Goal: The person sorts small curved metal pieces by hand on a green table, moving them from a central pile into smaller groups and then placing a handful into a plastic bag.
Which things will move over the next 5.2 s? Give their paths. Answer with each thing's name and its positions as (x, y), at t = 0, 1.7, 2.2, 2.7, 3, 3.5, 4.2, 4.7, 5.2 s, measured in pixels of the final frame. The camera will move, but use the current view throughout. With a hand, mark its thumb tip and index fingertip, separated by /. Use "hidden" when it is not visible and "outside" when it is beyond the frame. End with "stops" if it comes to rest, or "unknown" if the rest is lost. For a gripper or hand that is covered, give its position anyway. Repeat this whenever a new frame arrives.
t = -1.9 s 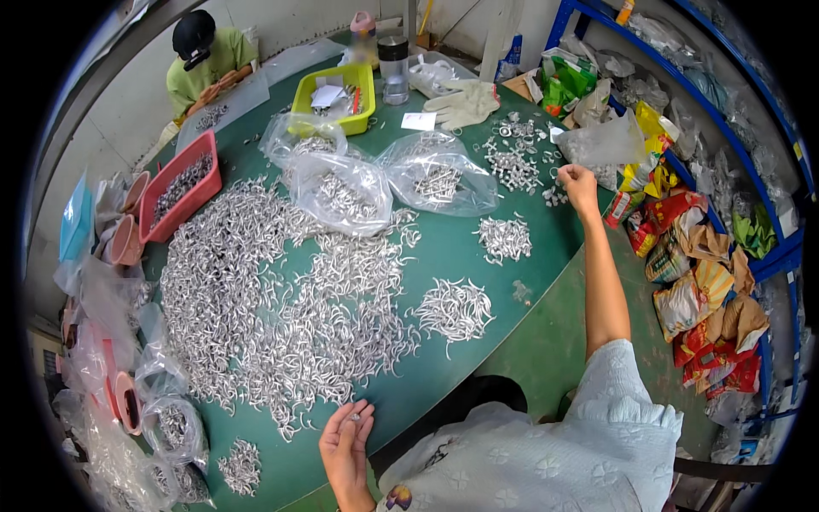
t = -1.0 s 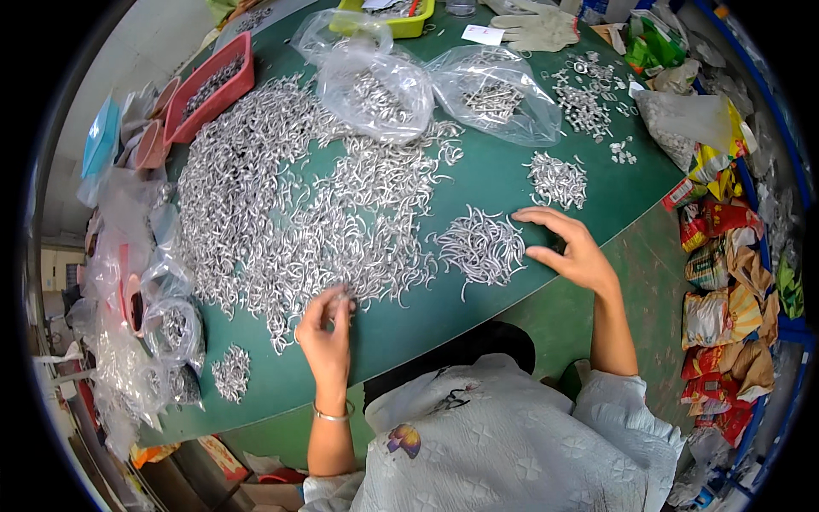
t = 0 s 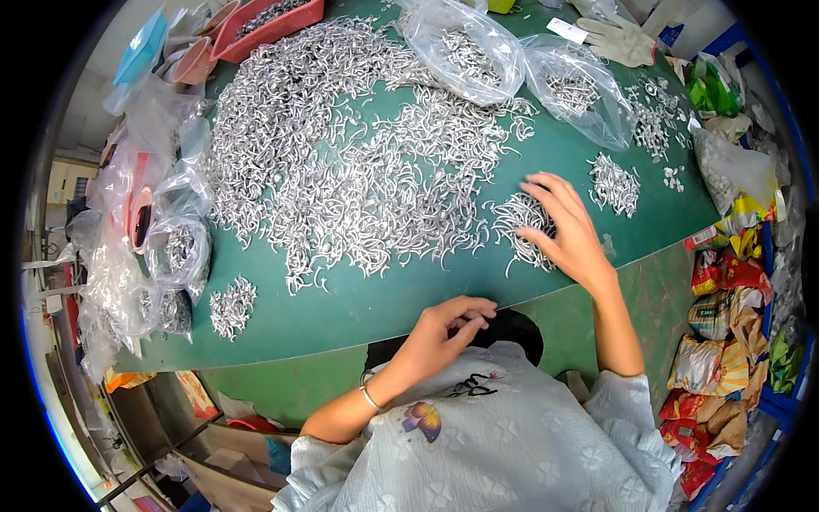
left hand: (478, 322)/(491, 309) (468, 241)/(485, 244) (463, 238)/(485, 240) (466, 262)/(481, 243) (486, 305)/(504, 295) (534, 298)/(552, 306) (541, 301)/(564, 315) (475, 279)/(491, 246) (438, 228)/(451, 205)
right hand: (519, 238)/(524, 189) (509, 227)/(488, 226) (508, 231)/(492, 223) (597, 113)/(586, 106) (562, 204)/(562, 169) (512, 264)/(508, 192) (518, 286)/(494, 221) (509, 274)/(501, 231) (515, 265)/(513, 231)

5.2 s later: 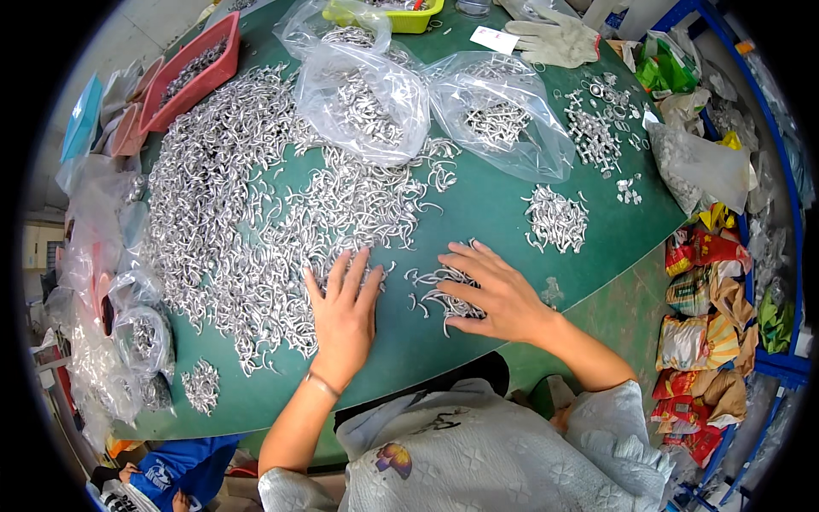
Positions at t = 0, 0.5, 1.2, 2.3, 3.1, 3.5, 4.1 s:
bunch of long curved metal pieces: (452, 293) (458, 301) (457, 317) (475, 366) (467, 369) (474, 372) (465, 378)
left hand: (370, 293)/(379, 270) (429, 371)/(450, 360) (467, 316)/(509, 308) (477, 322)/(512, 313) (481, 326)/(515, 319) (479, 324)/(512, 318) (480, 327)/(509, 316)
right hand: (452, 321)/(445, 289) (466, 338)/(445, 266) (460, 322)/(453, 287) (475, 358)/(474, 342) (467, 363)/(464, 360) stops

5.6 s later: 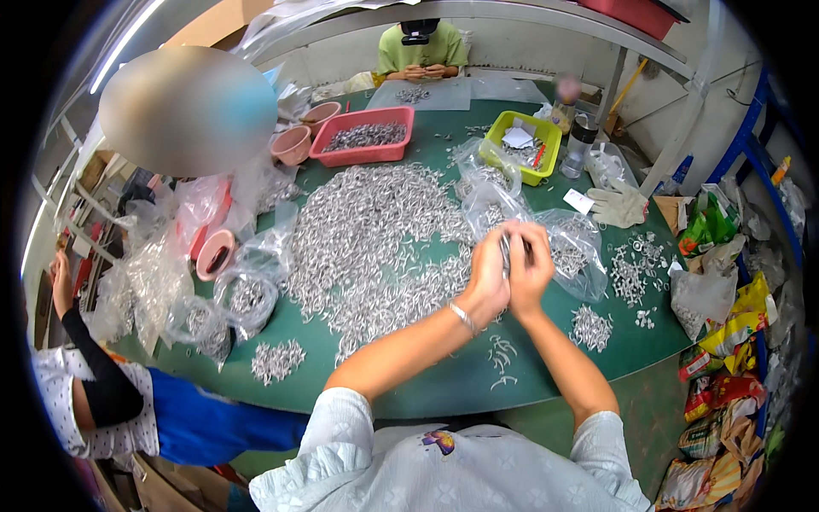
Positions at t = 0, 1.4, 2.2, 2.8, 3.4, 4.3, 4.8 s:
bunch of long curved metal pieces: (507, 253) (491, 169) hidden hidden hidden hidden hidden
few long curved metal pieces: (502, 360) (502, 360) (502, 360) (500, 364) (505, 369) (475, 396) (458, 411)
left hand: (500, 225)/(516, 222) (482, 141)/(487, 136) (491, 419)/(504, 429) (496, 404)/(516, 417) (495, 405)/(515, 417) (490, 403)/(512, 409) (471, 381)/(487, 397)
right hand: (511, 237)/(509, 231) (497, 153)/(493, 157) (497, 367)/(495, 338) (498, 369)/(502, 346) (510, 341)/(513, 337) (485, 441)/(480, 425) (519, 370)/(516, 363)

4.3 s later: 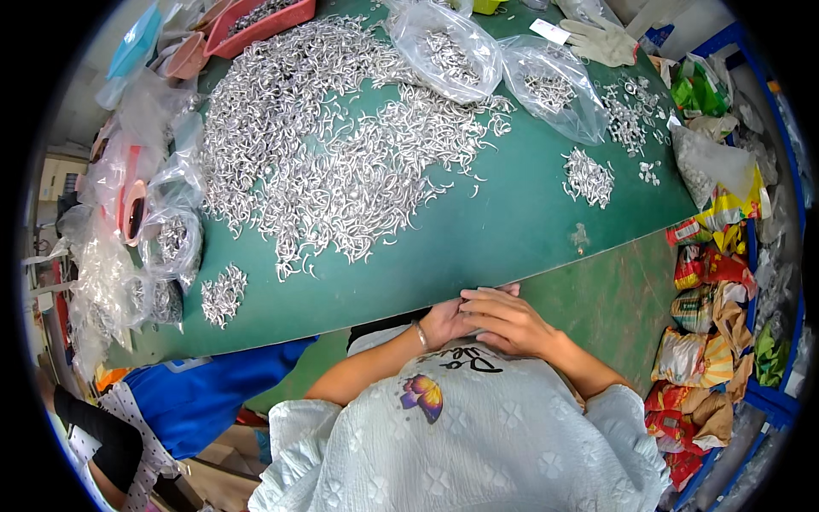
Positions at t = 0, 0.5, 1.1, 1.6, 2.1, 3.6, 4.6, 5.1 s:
bunch of short metal pieces: (587, 177) (587, 177) (587, 177) (587, 177) (582, 185) (528, 234) (515, 282) hidden
few long curved metal pieces: (456, 275) (438, 297) hidden hidden hidden hidden hidden hidden
left hand: (475, 278)/(504, 283) (446, 259)/(471, 278) outside (504, 139)/(520, 136) (567, 171)/(574, 150) (520, 251)/(552, 258) (506, 273)/(525, 278) (223, 188)/(231, 182)
right hand: (477, 331)/(468, 313) (506, 236)/(501, 226) (500, 240)/(499, 231) (578, 204)/(614, 181) (598, 175)/(599, 153) (515, 253)/(514, 226) (503, 304)/(509, 277) (501, 299)/(503, 284)

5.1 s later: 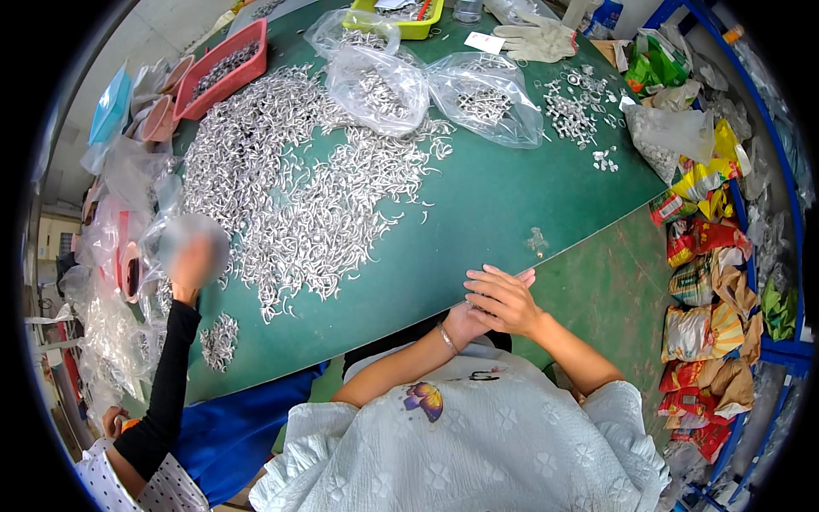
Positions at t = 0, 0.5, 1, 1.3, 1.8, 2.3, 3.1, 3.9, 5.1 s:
bunch of short metal pieces: hidden hidden hidden hidden hidden (395, 153) (384, 93) hidden hidden
clear plastic bag of metal pieces: (379, 91) (379, 91) (379, 91) (379, 91) (379, 91) (379, 91) (379, 91) (391, 79) (383, 95)
left hand: (211, 241)/(219, 234) (499, 283)/(498, 281) (506, 278)/(528, 278) (502, 265)/(531, 266) (431, 211)/(462, 203) (376, 136)/(393, 116) (340, 69)/(364, 53) (340, 264)/(318, 229) (344, 305)/(339, 280)
right hand: (474, 312)/(472, 298) (478, 317)/(480, 310) (479, 323)/(479, 319) (478, 306)/(479, 306) (436, 236)/(430, 230) (415, 111)/(404, 106) (401, 53)/(380, 64) (416, 97)/(423, 92) (364, 267)/(349, 227)

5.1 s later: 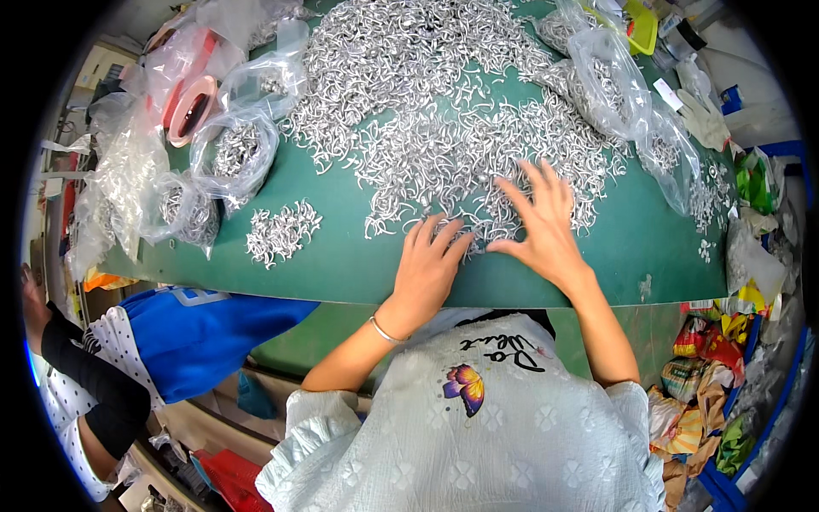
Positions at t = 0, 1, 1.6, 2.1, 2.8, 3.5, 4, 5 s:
left hand: (456, 257)/(470, 230) (373, 184)/(372, 151) (436, 259)/(438, 248) (468, 281)/(476, 263) (441, 254)/(446, 234) (448, 270)/(453, 259) (447, 266)/(454, 250) (443, 255)/(449, 237)
right hand: (500, 229)/(511, 184) (511, 231)/(514, 221) (488, 246)/(494, 235) (493, 247)/(485, 229) (483, 233)/(483, 212) (531, 215)/(532, 202) (512, 226)/(516, 220) (512, 256)/(514, 245)

